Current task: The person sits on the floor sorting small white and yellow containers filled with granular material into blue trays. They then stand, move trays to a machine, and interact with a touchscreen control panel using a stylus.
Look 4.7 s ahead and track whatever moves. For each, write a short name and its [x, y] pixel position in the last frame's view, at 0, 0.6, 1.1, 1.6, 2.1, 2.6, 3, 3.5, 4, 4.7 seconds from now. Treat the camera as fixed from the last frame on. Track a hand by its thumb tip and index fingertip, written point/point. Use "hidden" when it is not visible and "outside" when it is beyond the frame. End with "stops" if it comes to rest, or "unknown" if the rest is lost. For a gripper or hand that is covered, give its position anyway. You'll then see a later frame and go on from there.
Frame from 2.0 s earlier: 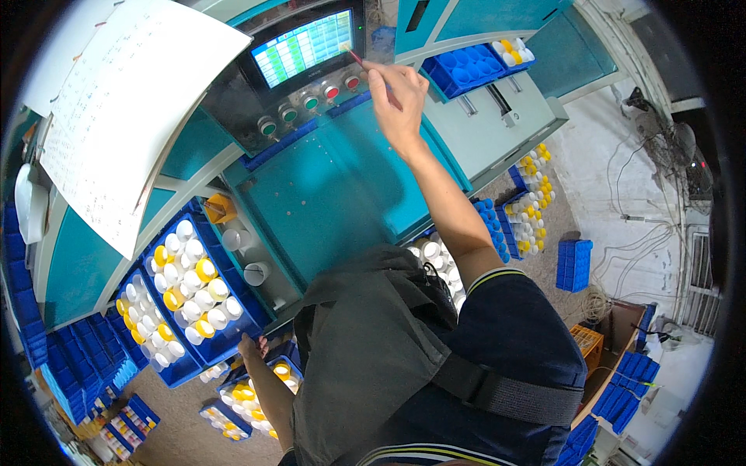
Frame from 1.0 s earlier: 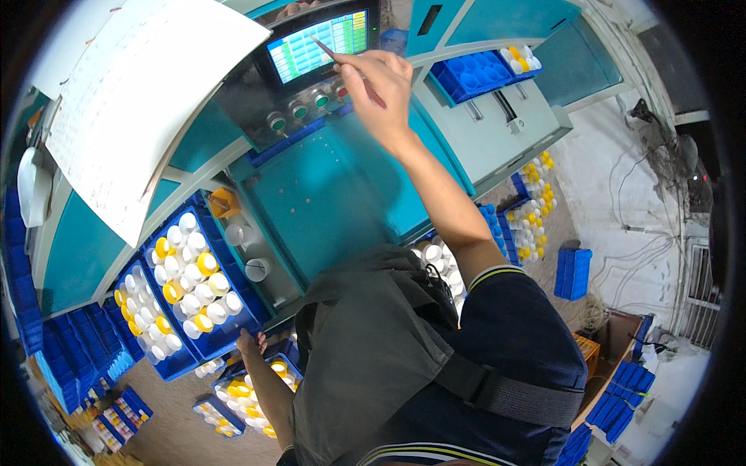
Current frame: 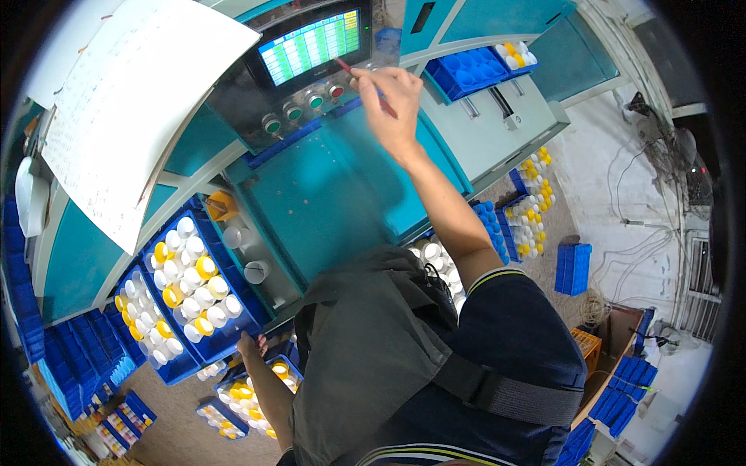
red stylus: [364, 86] [378, 48] hidden hidden hidden hidden hidden hidden hidden hidden
bunch of white and yellow cups: [200, 311] [200, 311] [200, 311] [200, 311] [200, 311] [192, 299] [202, 295] [222, 380] [279, 421] [277, 409]
bunch of white and yellow cups: [221, 301] [221, 301] [221, 301] [221, 301] [221, 301] [217, 288] [227, 279] [228, 366] [299, 413] [302, 397]
left hand: [240, 331]/[254, 333] [240, 330]/[254, 333] [247, 324]/[260, 330] [263, 315]/[262, 319] [256, 307]/[262, 319] [202, 306]/[187, 287] [206, 294]/[198, 282] [232, 388]/[218, 383] [288, 428]/[278, 420] [286, 413]/[270, 403]
right hand: [362, 82]/[356, 73] [385, 55]/[386, 45] unknown

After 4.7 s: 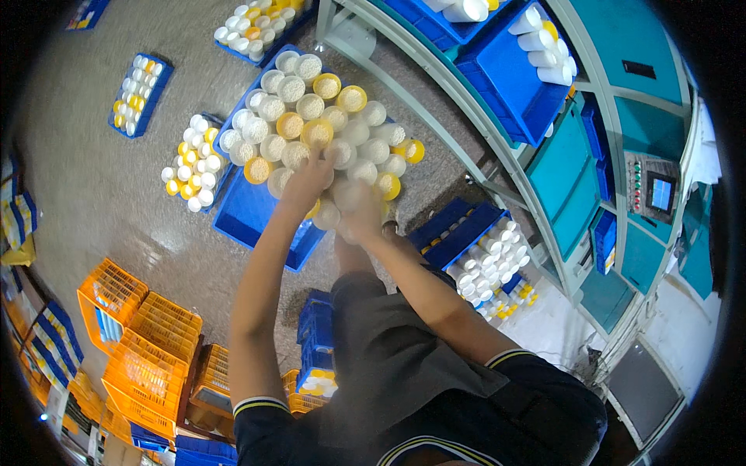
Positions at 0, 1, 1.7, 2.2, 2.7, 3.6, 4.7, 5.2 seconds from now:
bunch of white cups with one yellow cup: hidden hidden [539, 28] [549, 41] [355, 96] [347, 118] hidden hidden
bunch of white cups: hidden hidden [561, 61] [588, 80] [445, 143] [398, 151] hidden hidden
bunch of white cups with one yellow cup: outside outside outside outside hidden hidden [463, 9] [309, 79]
bunch of white cups: outside outside outside outside hidden hidden outside [423, 31]
left hand: [322, 178]/[336, 147] [288, 193]/[306, 152] [540, 36]/[540, 33] [543, 54]/[544, 50] [347, 111]/[356, 101] [341, 129]/[352, 117] [472, 11]/[469, 13] [305, 94]/[314, 73]
right hand: [344, 213]/[358, 178] [338, 221]/[353, 186] [542, 69]/[548, 60] [574, 96]/[576, 89] [429, 159]/[428, 148] [376, 158]/[378, 155] outside [447, 24]/[430, 15]

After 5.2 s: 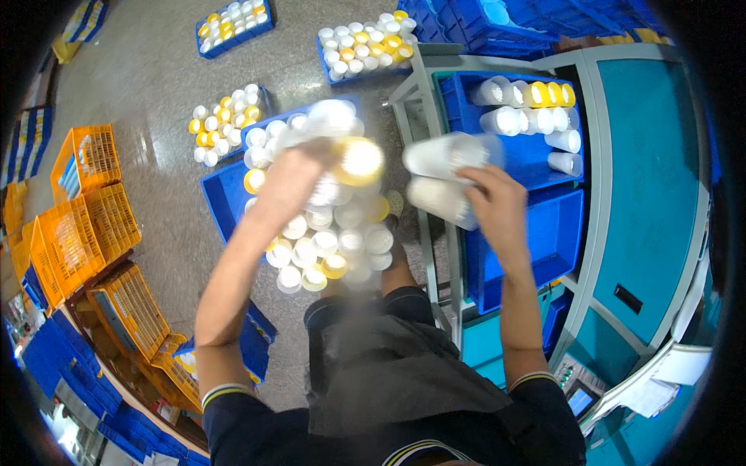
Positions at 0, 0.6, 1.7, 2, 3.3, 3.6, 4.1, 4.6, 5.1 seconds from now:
bunch of white cups with one yellow cup: [332, 157] [256, 163] [258, 166] [254, 166] [270, 145] hidden hidden hidden hidden
bunch of white cups: [452, 175] [332, 156] [340, 193] [340, 193] hidden hidden hidden hidden hidden
pair of white cups: [565, 151] [565, 151] [565, 151] [564, 152] [349, 155] hidden hidden hidden hidden
bunch of white cups: [499, 92] [499, 92] [499, 92] [499, 92] [499, 92] [499, 92] [513, 90] [279, 76] [264, 127]
bunch of three yellow cups: [550, 94] [550, 94] [550, 94] [550, 94] [550, 94] [550, 94] [552, 99] [501, 108] [330, 109]
left hand: [320, 168]/[339, 155] [253, 171]/[263, 165] [241, 171]/[257, 161] [236, 168]/[250, 160] [307, 139]/[302, 115] [465, 95]/[485, 87] [508, 84]/[507, 84] [274, 82]/[278, 79] [255, 130]/[257, 131]
right hand: [472, 186]/[463, 170] [317, 157]/[318, 155] [529, 147]/[538, 138] [565, 155]/[573, 149] [348, 162]/[357, 145] [531, 109]/[535, 105] [544, 100]/[550, 99] [519, 115]/[529, 109] [327, 104]/[333, 102]

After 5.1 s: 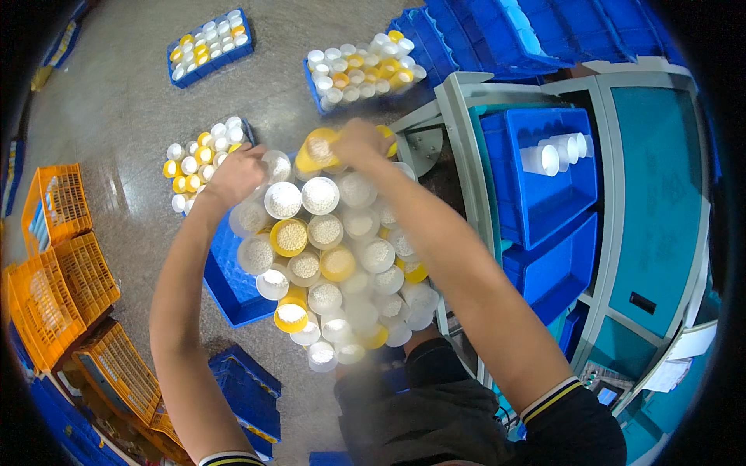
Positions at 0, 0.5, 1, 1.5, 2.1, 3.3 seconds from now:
bunch of three yellow cups: [344, 148] [332, 157] [335, 155] [335, 155] [335, 155] hidden
bunch of white cups: [543, 158] [543, 158] [543, 158] [546, 166] [274, 116] [270, 178]
bunch of white cups: [575, 147] [575, 147] [575, 147] [565, 149] [546, 168] [358, 155]
left hand: [253, 177]/[255, 178] [250, 183]/[257, 180] [486, 156]/[501, 151] [547, 166]/[544, 167] [263, 129]/[270, 123] [273, 185]/[287, 177]
right hand: [341, 142]/[346, 140] [319, 165]/[324, 164] [562, 145]/[564, 140] [558, 150]/[564, 150] [568, 174]/[564, 157] [348, 190]/[358, 175]

